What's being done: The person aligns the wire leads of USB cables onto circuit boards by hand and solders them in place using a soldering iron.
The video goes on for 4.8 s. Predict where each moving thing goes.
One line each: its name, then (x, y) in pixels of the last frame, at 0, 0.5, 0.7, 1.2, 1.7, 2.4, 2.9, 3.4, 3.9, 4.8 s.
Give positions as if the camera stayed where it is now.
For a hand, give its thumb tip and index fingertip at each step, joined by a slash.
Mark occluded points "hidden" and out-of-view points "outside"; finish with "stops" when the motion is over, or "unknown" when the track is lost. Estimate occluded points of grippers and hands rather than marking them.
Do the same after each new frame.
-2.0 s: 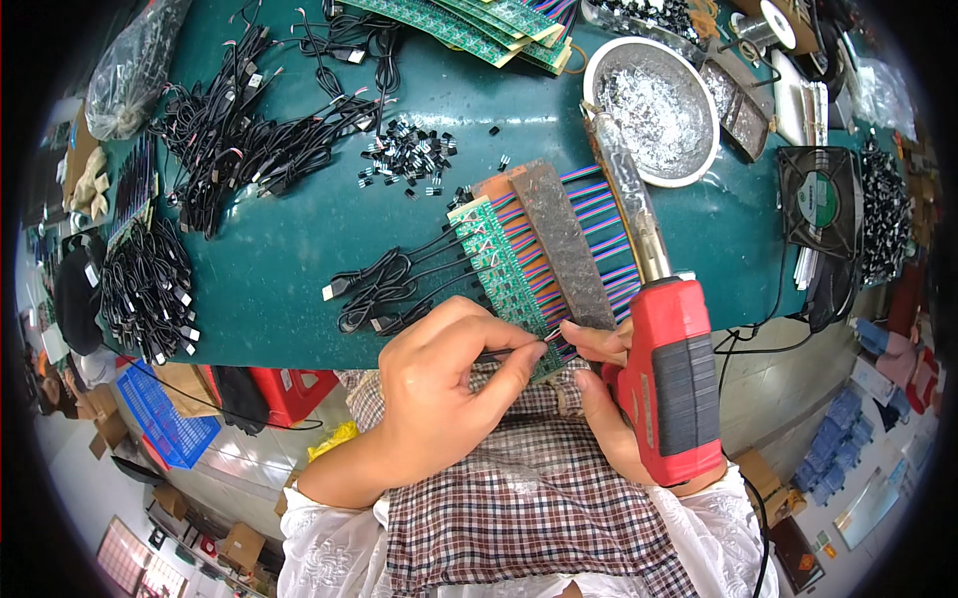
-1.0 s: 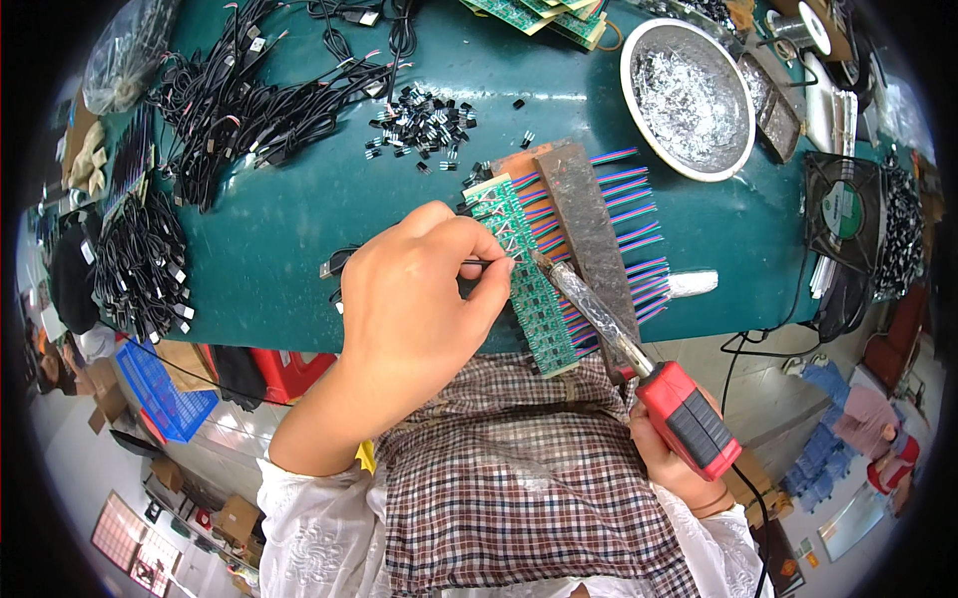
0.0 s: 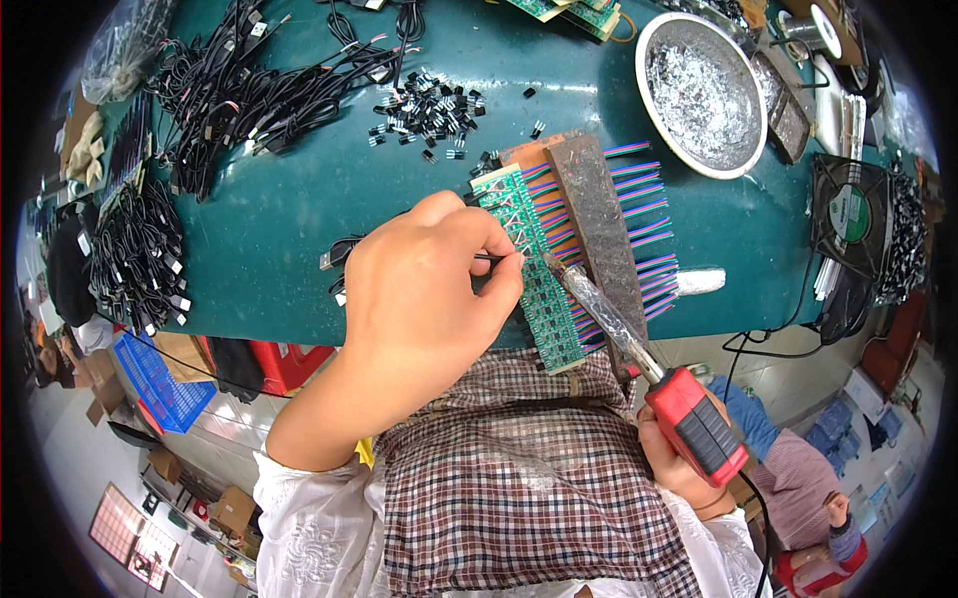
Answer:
red soldering gun: (677, 393) (668, 394) (680, 397) (696, 394) (702, 396) (703, 348) (676, 345) (698, 345) (715, 306) (708, 322)
black USB cable: (485, 256) (491, 260) (490, 259) (444, 277) (393, 297) hidden hidden hidden hidden hidden
black USB cable: hidden hidden hidden hidden hidden (509, 334) (510, 336) (527, 383) (573, 391) (524, 374)
left hand: (500, 259)/(491, 256) (500, 259)/(492, 258) (499, 258)/(491, 258) (467, 189)/(434, 207) (204, 52)/(206, 42) (538, 326)/(527, 323) (533, 324)/(528, 319) (550, 372)/(552, 365) (554, 394)/(557, 385) (545, 363)/(540, 359)
right hand: (631, 417)/(652, 399) (629, 421)/(639, 402) (636, 417)/(645, 404) (637, 428)/(649, 411) (638, 430)/(648, 411) (589, 422)/(631, 325) (570, 427)/(597, 342) (575, 384)/(635, 344) (587, 395)/(619, 340) (587, 387)/(608, 345)

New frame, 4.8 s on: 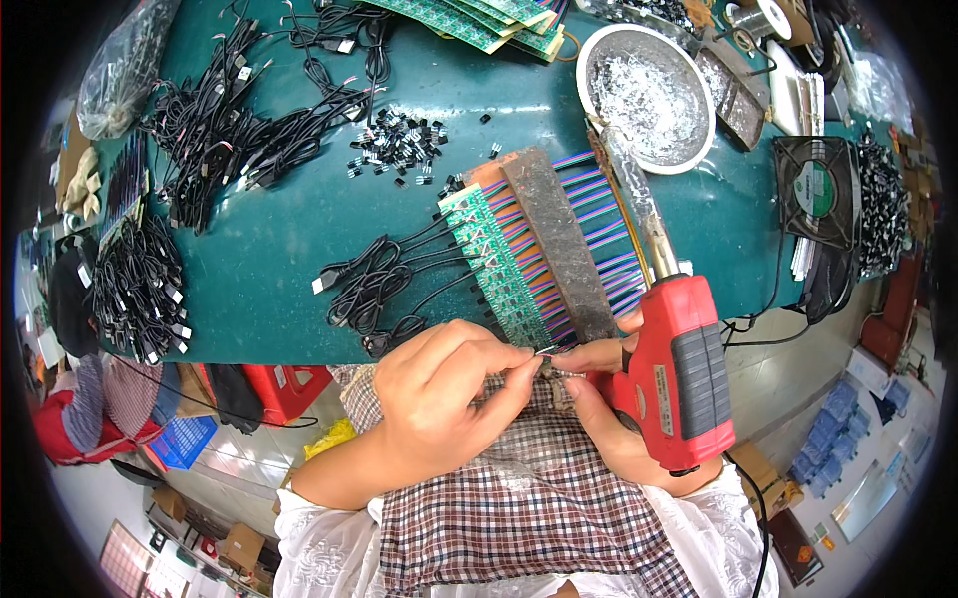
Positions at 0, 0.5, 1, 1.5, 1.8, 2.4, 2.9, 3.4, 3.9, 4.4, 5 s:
red soldering gun: (677, 311) (685, 362) (652, 389) (656, 391) (663, 393) (661, 396) (657, 395) (656, 394) (695, 389) (706, 373) (702, 368)
black USB cable: (501, 375) (473, 307) (470, 302) (470, 303) (471, 302) (481, 306) (484, 304) (486, 307) (454, 319) (417, 332) (417, 332)
left hand: (522, 365)/(514, 359) (484, 292)/(480, 291) (480, 287)/(475, 284) (478, 284)/(478, 284) (478, 284)/(478, 284) (484, 286)/(479, 291) (492, 289)/(479, 297) (491, 288)/(479, 298) (489, 288)/(481, 297) (380, 204)/(364, 200) (235, 180)/(239, 142)
right hand: (566, 386)/(579, 343) (605, 419)/(613, 392) (613, 414)/(628, 396) (615, 417)/(628, 402) (618, 424)/(633, 403) (620, 432)/(632, 407) (619, 431)/(630, 412) (619, 432)/(629, 413) (635, 431)/(639, 416) (651, 408)/(660, 403) (650, 402)/(657, 403)

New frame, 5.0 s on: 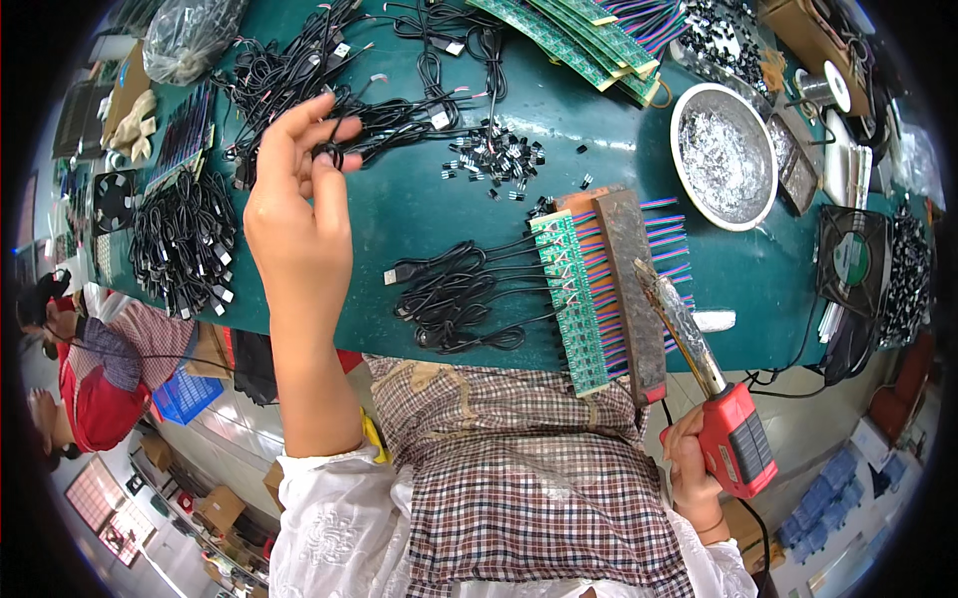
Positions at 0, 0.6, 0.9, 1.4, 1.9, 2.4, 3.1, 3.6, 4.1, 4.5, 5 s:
red soldering gun: (728, 411) (748, 367) (733, 353) (708, 349) (726, 353) (704, 354) (706, 433) (678, 432) (675, 430) (694, 437) (691, 441)
black USB cable: (335, 152) (572, 369) (582, 389) (601, 416) (572, 363) (585, 378) (536, 323) (542, 323) (547, 318) (546, 322) (546, 327)
left hand: (327, 153)/(338, 116) (577, 381)/(563, 377) (583, 403)/(570, 394) (572, 424)/(583, 417) (569, 372)/(567, 361) (569, 383)/(571, 372) (549, 311)/(548, 309) stops
right hand: (677, 436)/(682, 438) (616, 407)/(664, 380) (603, 405)/(678, 352) (613, 412)/(655, 370) (621, 407)/(666, 360) (612, 398)/(662, 360) (640, 461)/(662, 441) (646, 452)/(653, 441) (643, 453)/(652, 439) (643, 463)/(661, 446) (641, 474)/(654, 451)

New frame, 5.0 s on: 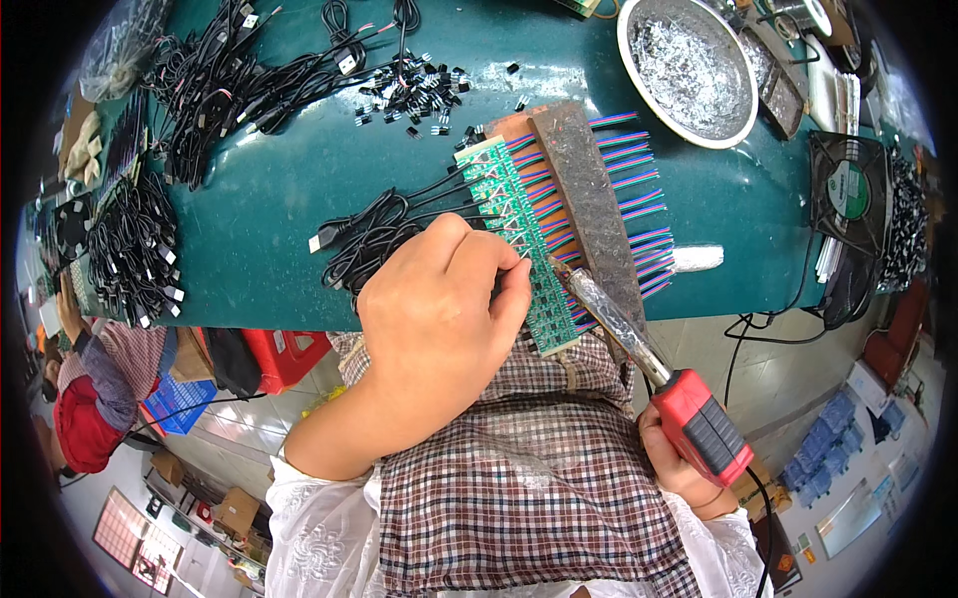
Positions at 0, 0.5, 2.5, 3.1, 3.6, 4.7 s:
red soldering gun: (684, 396) (676, 394) (733, 379) (740, 344) (694, 275) (672, 300)
black USB cable: (498, 280) (502, 283) (414, 294) stops
black USB cable: hidden hidden (316, 66) (444, 315) (435, 324) (466, 348)
left hand: (508, 266)/(499, 266) (510, 264)/(499, 271) (291, 71)/(284, 59) (500, 309)/(490, 297) (479, 319)/(469, 312) (423, 289)/(405, 192)
right hand: (632, 436)/(644, 410) (630, 431)/(641, 410) (673, 408)/(677, 408) (646, 387)/(661, 373) (585, 359)/(626, 316) (554, 374)/(604, 313)

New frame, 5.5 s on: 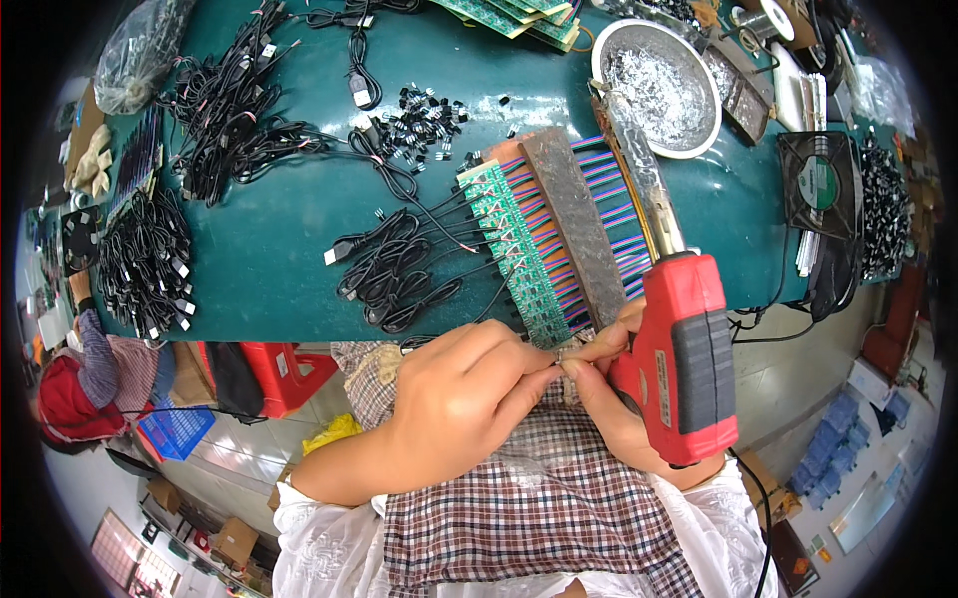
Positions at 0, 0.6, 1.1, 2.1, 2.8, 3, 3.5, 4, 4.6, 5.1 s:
red soldering gun: (683, 292) (699, 281) (715, 305) (666, 402) (679, 406) (676, 406) (671, 406) (665, 406) (657, 402) (680, 404)
black USB cable: (551, 360) (561, 348) (486, 333) (489, 306) (491, 302) (491, 303) (498, 300) (507, 304) (525, 280) (494, 304)
left hand: (545, 377)/(541, 360) (538, 360)/(543, 339) (515, 315)/(509, 305) (507, 293)/(499, 289) stops
right hand: (570, 367)/(593, 340) (568, 359)/(600, 326) (609, 376)/(633, 326) (631, 429)/(644, 411) (633, 429)/(650, 412) (632, 430)/(650, 414) (633, 430)/(645, 416) (632, 430)/(644, 413) (628, 432)/(643, 411) (640, 419)/(648, 411)

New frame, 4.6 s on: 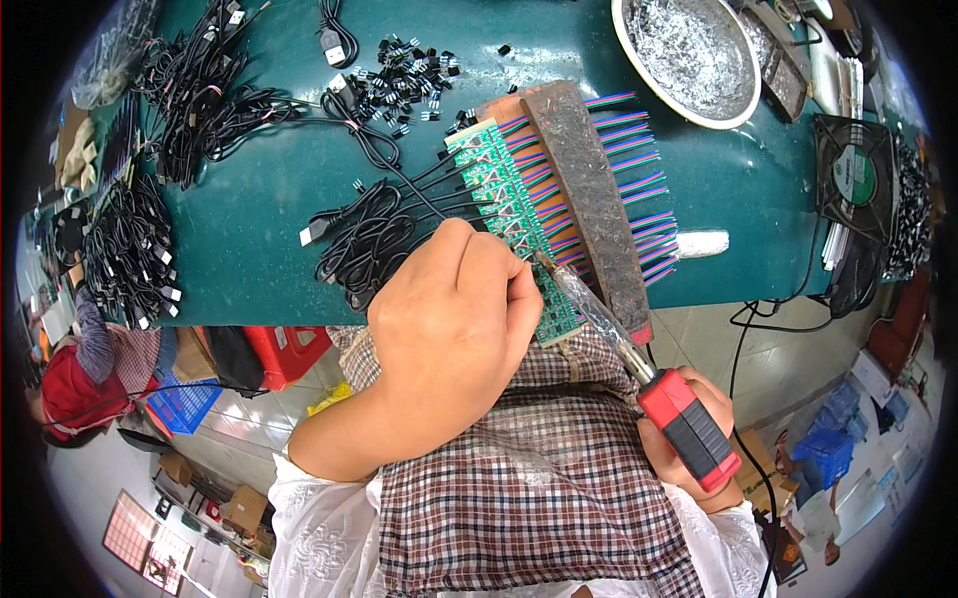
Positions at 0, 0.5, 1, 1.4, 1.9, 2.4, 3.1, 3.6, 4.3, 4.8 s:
red soldering gun: (668, 396) (691, 400) (703, 388) (710, 386) (729, 369) (710, 290) (706, 295) (710, 320) (712, 371) (682, 391)
black USB cable: (527, 259) (490, 287) (451, 316) (451, 316) (451, 316) (451, 316) (451, 316) hidden hidden hidden
black USB cable: (365, 130) (365, 130) (365, 130) (344, 130) (441, 253) (523, 355) (571, 393) (515, 352) (500, 303) (496, 295)
left hand: (506, 271)/(501, 274) (506, 270)/(501, 273) (377, 188)/(384, 170) (339, 135)/(349, 117) (434, 273)/(444, 253) (538, 359)/(534, 349) (556, 404)/(555, 394) (530, 345)/(525, 341) (522, 285)/(510, 287) (513, 276)/(502, 278)
right hand: (634, 427)/(651, 403) (647, 413)/(657, 404) (645, 423)/(662, 405) (648, 423)/(660, 406) (652, 405)/(662, 392) (583, 362)/(643, 309) (583, 396)/(610, 342) (590, 365)/(650, 311) (621, 416)/(642, 392) (636, 419)/(655, 400)

